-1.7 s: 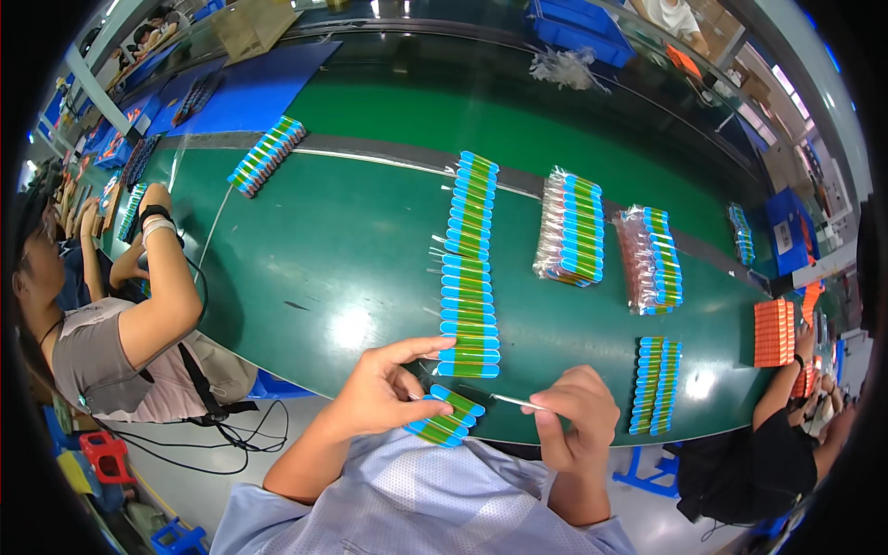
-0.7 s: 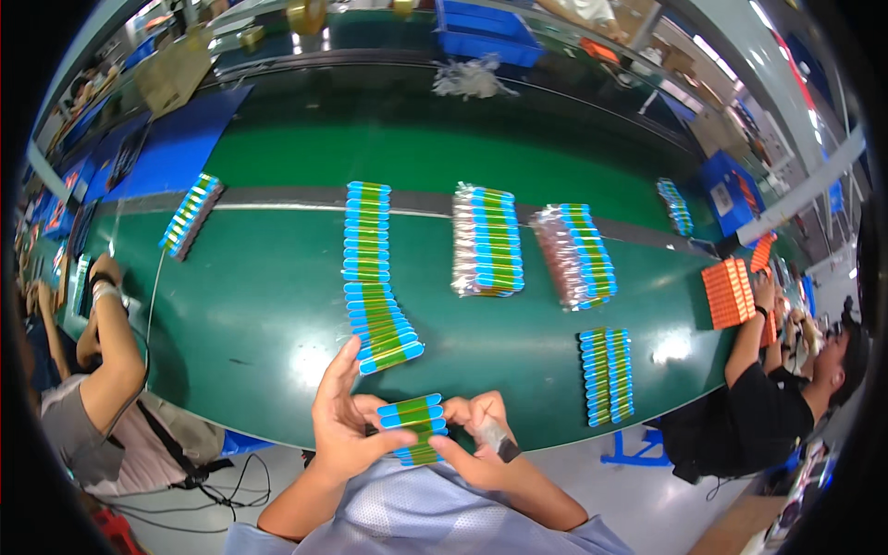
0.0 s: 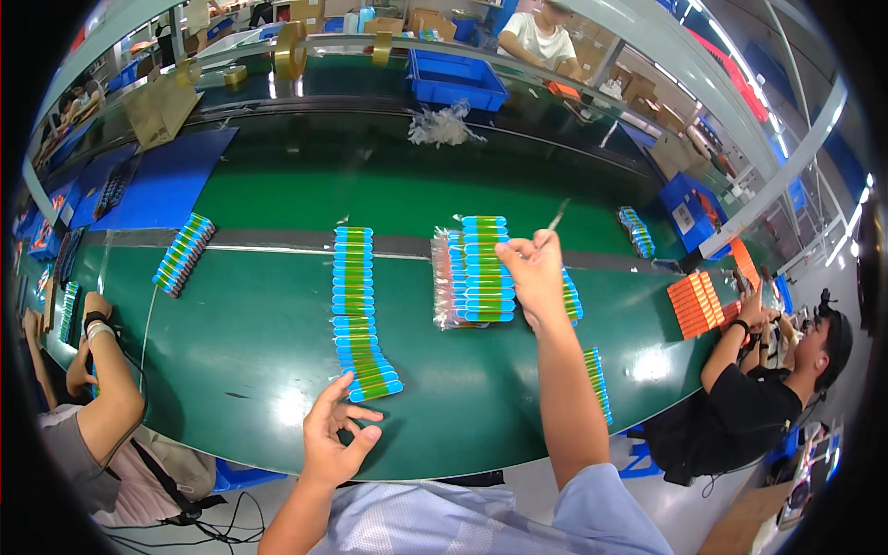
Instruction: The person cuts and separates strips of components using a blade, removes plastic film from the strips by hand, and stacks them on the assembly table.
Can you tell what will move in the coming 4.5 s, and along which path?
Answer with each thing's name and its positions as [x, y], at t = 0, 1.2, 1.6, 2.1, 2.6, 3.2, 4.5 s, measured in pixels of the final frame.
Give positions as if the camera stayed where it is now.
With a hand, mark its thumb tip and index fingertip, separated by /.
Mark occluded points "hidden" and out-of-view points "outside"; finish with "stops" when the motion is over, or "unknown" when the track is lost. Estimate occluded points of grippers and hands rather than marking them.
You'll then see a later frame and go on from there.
white-handled blade: [555, 221] [454, 435] [435, 433] [406, 440] [497, 400] [573, 313] [656, 330]
blue-green component strip: [487, 268] [468, 275] [468, 275] [468, 275] [468, 275] [468, 275] hidden
blue-green component strip: [364, 359] [373, 449] [393, 457] [400, 461] [398, 452] [493, 348] [471, 275]
blue-green component strip: [352, 271] [358, 355] [383, 363] [389, 366] [361, 356] [349, 344] [391, 390]
left hand: [380, 430]/[348, 374] [360, 433]/[342, 374] [377, 449]/[374, 405] [385, 456]/[381, 407] [383, 449]/[363, 386] [386, 446]/[350, 373] [399, 447]/[378, 432]
right hand: [502, 247]/[530, 239] [444, 456]/[448, 429] [443, 438]/[450, 431] [419, 446]/[418, 437] [512, 397]/[495, 411] [498, 342]/[538, 327] [613, 335]/[637, 335]

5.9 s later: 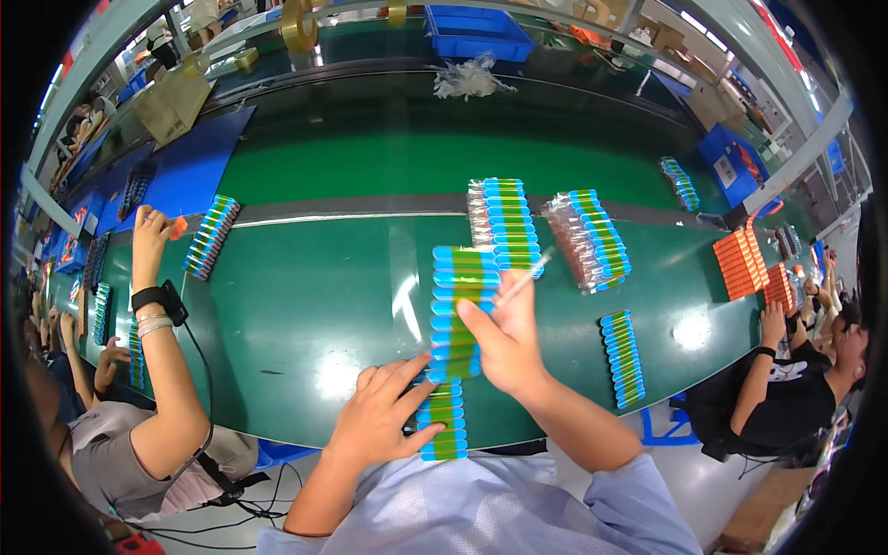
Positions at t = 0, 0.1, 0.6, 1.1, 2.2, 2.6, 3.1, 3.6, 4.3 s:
white-handled blade: [524, 279] [493, 264] [474, 272] [473, 282] [570, 364] [544, 366] stops
blue-green component strip: [443, 419] [442, 411] [439, 410] [439, 409] [419, 423] [416, 430] stops
blue-green component strip: [462, 312] [443, 287] [430, 298] [429, 306] [405, 316] [405, 314] [414, 323] [415, 330] [416, 331]
blue-green component strip: [623, 358] [623, 358] [623, 358] [623, 358] [623, 358] [619, 351] [641, 299] [414, 219] [403, 224]
left hand: [441, 428]/[436, 385] [442, 428]/[436, 387] [441, 429]/[435, 387] [444, 430]/[431, 387] [415, 445]/[392, 373] [405, 370]/[413, 314] [419, 339]/[418, 286] [427, 347]/[421, 295] [427, 350]/[421, 296]
right hand: [465, 304]/[491, 273] [444, 286]/[470, 263] [433, 290]/[459, 279] [433, 296]/[459, 285] [570, 363]/[577, 360] [617, 351]/[646, 338] [651, 292]/[646, 273] [426, 196]/[418, 194] [409, 200]/[406, 195]

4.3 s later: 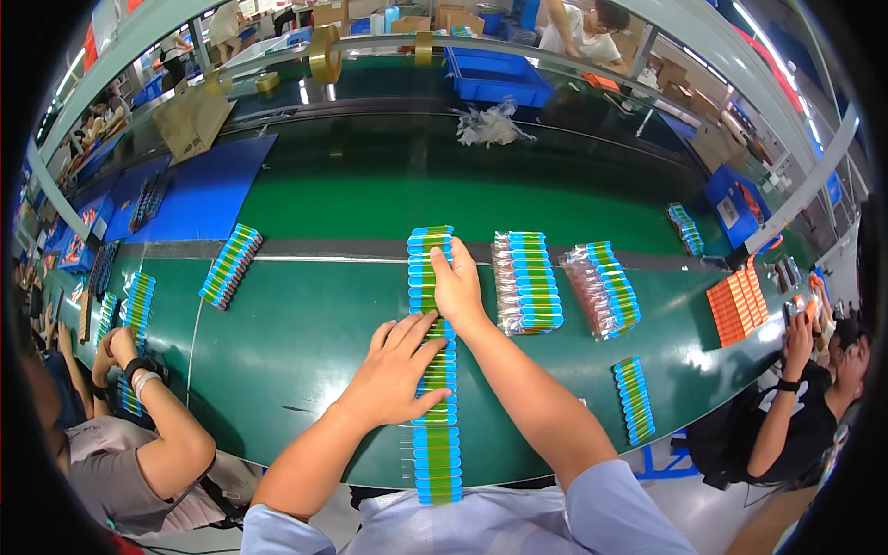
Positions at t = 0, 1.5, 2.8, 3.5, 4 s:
white-handled blade: [559, 407] [559, 407] [459, 448] [462, 452] [495, 449]
blue-green component strip: [437, 373] [437, 353] [440, 372] [448, 375] [443, 386]
left hand: [449, 392]/[444, 341] [432, 371]/[440, 335] [436, 458]/[420, 414] [445, 463]/[429, 414] [446, 465]/[430, 414]
right hand: [434, 247]/[430, 241] [402, 440]/[406, 427] [483, 452]/[475, 444] [481, 455]/[476, 447] [514, 450]/[510, 443]

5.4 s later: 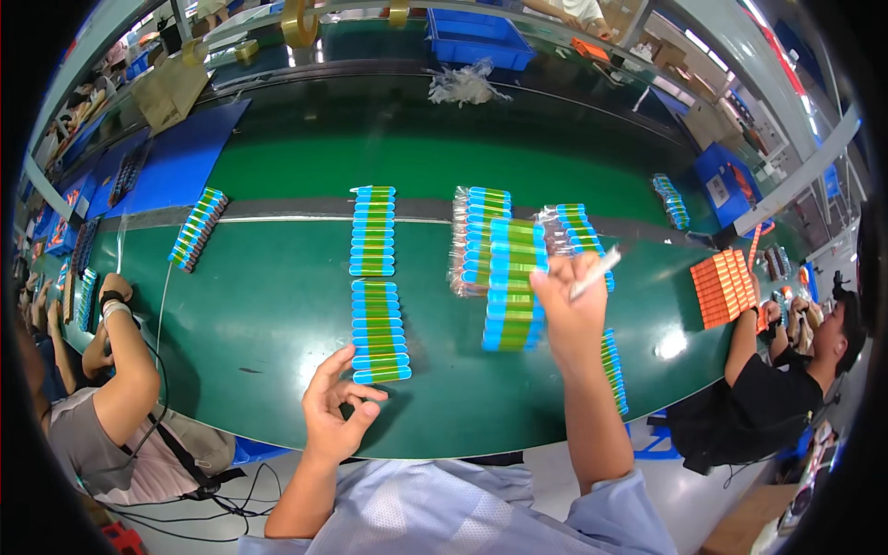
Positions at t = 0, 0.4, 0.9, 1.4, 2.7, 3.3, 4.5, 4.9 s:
white-handled blade: [595, 273] [542, 188] [508, 338] [489, 400] [411, 412] [471, 388] hidden [649, 350]
blue-green component strip: [515, 284] [497, 237] [491, 242] [491, 242] [491, 242] [491, 242] hidden hidden
blue-green component strip: [377, 330] [382, 327] [462, 385] [408, 428] [412, 437] [403, 437] [497, 237] [497, 237]
blue-green component strip: [373, 230] [373, 230] [415, 260] [386, 325] [402, 333] [383, 327] [378, 332] [400, 353]
left hand: [379, 403]/[347, 344] [387, 397]/[359, 346] [437, 490]/[438, 438] [381, 403]/[366, 340] [397, 424]/[379, 355] [394, 427]/[370, 348] [372, 377]/[365, 365] [396, 390]/[408, 353]
right hand: [535, 280]/[573, 272] [517, 222]/[547, 206] [457, 368]/[485, 351] [467, 421]/[477, 407] [429, 415]/[437, 410] [481, 395]/[487, 390] [606, 223]/[625, 203] [612, 381]/[641, 369]

